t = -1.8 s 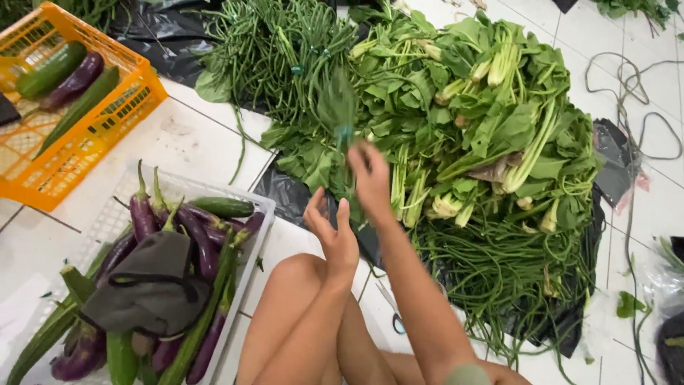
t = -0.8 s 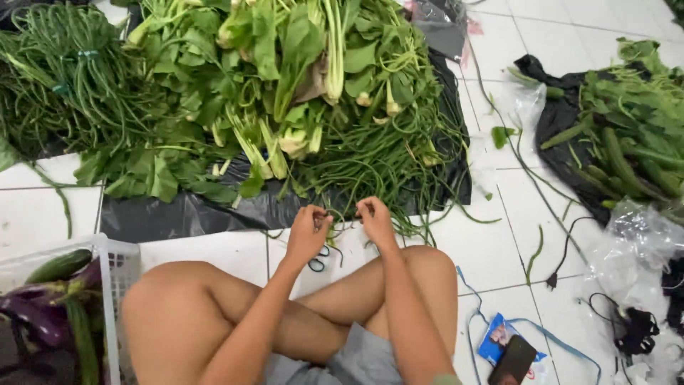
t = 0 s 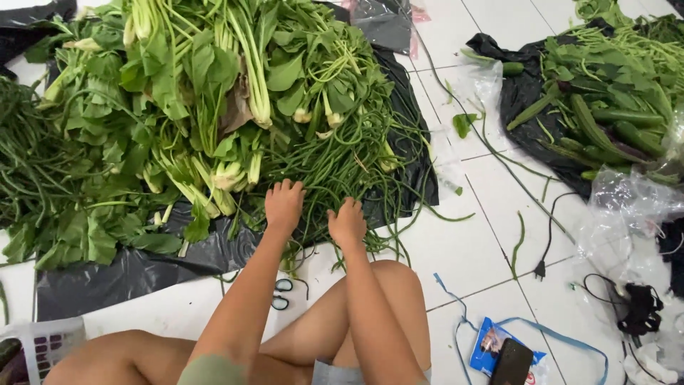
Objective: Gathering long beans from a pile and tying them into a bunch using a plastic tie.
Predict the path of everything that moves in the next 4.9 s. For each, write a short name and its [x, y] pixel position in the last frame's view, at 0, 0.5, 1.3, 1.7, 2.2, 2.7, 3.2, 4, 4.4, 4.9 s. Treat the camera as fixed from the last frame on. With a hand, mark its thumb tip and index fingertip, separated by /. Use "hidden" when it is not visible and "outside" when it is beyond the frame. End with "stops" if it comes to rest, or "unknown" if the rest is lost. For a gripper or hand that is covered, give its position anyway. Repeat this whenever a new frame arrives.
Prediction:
looped bunch of long beans: hidden hidden [292, 226] [269, 232] [201, 235] [199, 232] [249, 242] [182, 233] [160, 244] [255, 256]
left hand: [304, 191]/[297, 189] [265, 141]/[260, 139] [180, 225]/[194, 220] [252, 240]/[276, 251] [203, 231]/[219, 243] [197, 233]/[215, 239] [274, 267]/[263, 248] [180, 231]/[192, 243] [167, 229]/[183, 241] [257, 249]/[265, 257]
right hand: [331, 211]/[346, 203] [338, 206]/[340, 206] [323, 221]/[315, 218] [280, 227]/[275, 228] [348, 212]/[359, 210] [324, 210]/[312, 215] [314, 244]/[304, 255] [312, 246]/[314, 235] [293, 226]/[291, 222] [275, 248]/[272, 246]

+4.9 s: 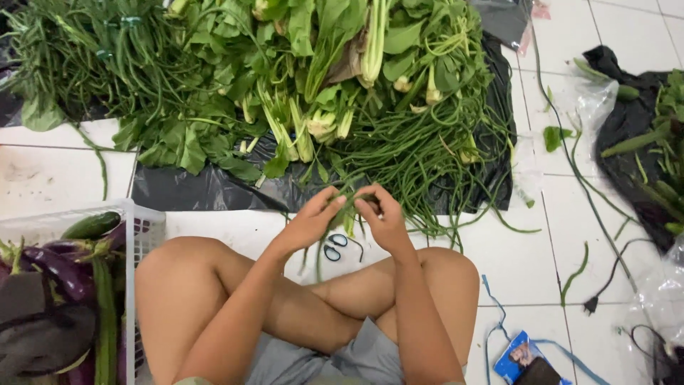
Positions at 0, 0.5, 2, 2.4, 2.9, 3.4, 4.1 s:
looped bunch of long beans: [337, 203] [343, 196] [295, 170] [339, 208] [335, 204] [341, 205] [344, 191]
left hand: [343, 197]/[344, 207] [341, 198]/[340, 211] [292, 169]/[302, 183] [343, 206]/[344, 219] [351, 213]/[338, 214] [351, 210]/[329, 226] [342, 203]/[332, 218]
right hand: [357, 201]/[354, 199] [368, 186]/[372, 182] [398, 193]/[384, 190] [350, 216]/[341, 194] [359, 216]/[349, 186] [359, 204]/[348, 195] [358, 197]/[351, 195]

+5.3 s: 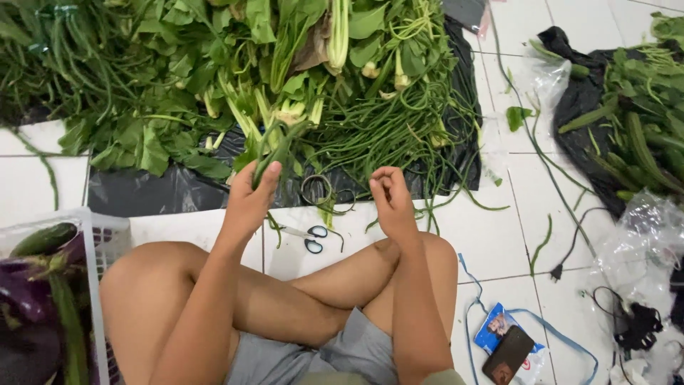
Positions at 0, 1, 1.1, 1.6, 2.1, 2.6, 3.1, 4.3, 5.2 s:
looped bunch of long beans: [269, 158] [330, 193] [326, 198] [315, 210] [326, 194] [318, 173] [328, 187] [269, 172] [248, 170]
left hand: [276, 162]/[273, 187] [320, 201]/[310, 225] [320, 210]/[307, 234] [315, 225]/[313, 233] [302, 203]/[292, 214] [307, 184]/[305, 189] [350, 229]/[329, 195] [273, 185]/[269, 183] [272, 172]/[275, 189]
right hand: [376, 180]/[372, 180] [339, 221]/[366, 166] [326, 230]/[367, 152] [328, 212]/[325, 210] [358, 205]/[359, 212] [324, 188]/[324, 207] [322, 173]/[335, 186] [319, 211]/[318, 203] [304, 203]/[303, 207]

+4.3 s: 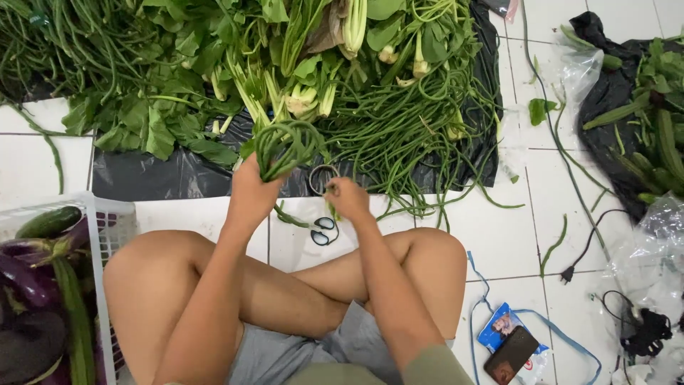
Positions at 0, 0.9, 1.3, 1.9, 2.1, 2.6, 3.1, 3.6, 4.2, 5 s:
looped bunch of long beans: [280, 155] [258, 153] [263, 155] [275, 161] [271, 158] [263, 159] [268, 160] [270, 159] [271, 159] [282, 157]
roll of green tape: [323, 180] [320, 173] [319, 171] [315, 176] [310, 180] [308, 182] [305, 183] [304, 190] [304, 192] [319, 197]
left hand: [284, 169]/[279, 167] [283, 156]/[286, 174] [290, 167]/[279, 185] [308, 181]/[283, 189] [306, 174]/[280, 187] [300, 168]/[281, 179] [299, 170]/[288, 182] [299, 173]/[295, 181] [296, 174]/[295, 182] [304, 171]/[302, 182]
right hand: [328, 196]/[327, 188] [316, 191]/[315, 195] [315, 193]/[316, 195] [319, 197]/[323, 188] [317, 197]/[321, 189] [318, 195]/[318, 191] [313, 198]/[314, 195] [315, 194]/[310, 183] [315, 197]/[309, 198] [333, 198]/[327, 200]

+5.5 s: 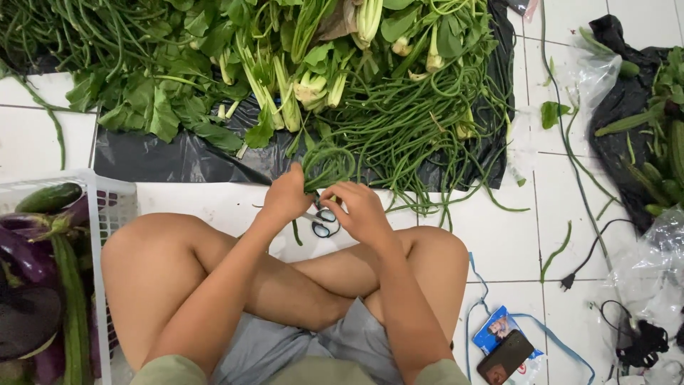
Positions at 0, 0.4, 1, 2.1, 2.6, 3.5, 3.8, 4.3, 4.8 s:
looped bunch of long beans: [321, 174] [328, 179] [331, 180] [325, 190] [330, 182] [338, 161] [342, 167] [361, 252] [350, 213]
roll of green tape: [318, 203] [324, 208] [325, 208] [339, 222] [332, 221] [326, 196] [326, 200] [329, 198] [354, 168]
left hand: [310, 191]/[298, 178] [310, 203]/[306, 172] [313, 206]/[309, 179] [339, 208]/[333, 182] [333, 196]/[328, 182] [318, 160]/[317, 157] [317, 163]/[321, 174] [348, 238]/[352, 241] [345, 222]/[339, 205]
right hand: [324, 200]/[324, 203] [322, 189]/[322, 192] [324, 184]/[320, 185] [323, 180]/[324, 181] [323, 180]/[338, 158] [333, 188]/[333, 177] [319, 197]/[320, 185] [326, 189]/[323, 193] [361, 151]/[344, 148]

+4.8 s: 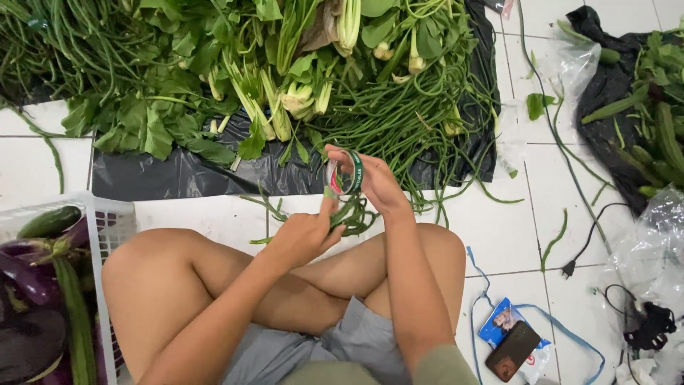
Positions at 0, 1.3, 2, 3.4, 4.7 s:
looped bunch of long beans: [344, 217] [316, 158] [305, 162] [273, 147] [277, 148]
roll of green tape: [344, 172] [332, 192] [329, 196] [308, 171] [314, 167]
black-handled scissors: [299, 228] [299, 228] [299, 228] [322, 226] [304, 216]
left hand: [340, 226]/[333, 210] [311, 182]/[306, 186] [306, 172]/[299, 185] [275, 158]/[279, 164] [283, 155]/[265, 163]
right hand: [350, 155]/[333, 154] [348, 181]/[334, 200] [322, 190]/[320, 184] [325, 229]/[339, 220] [308, 213]/[308, 244]

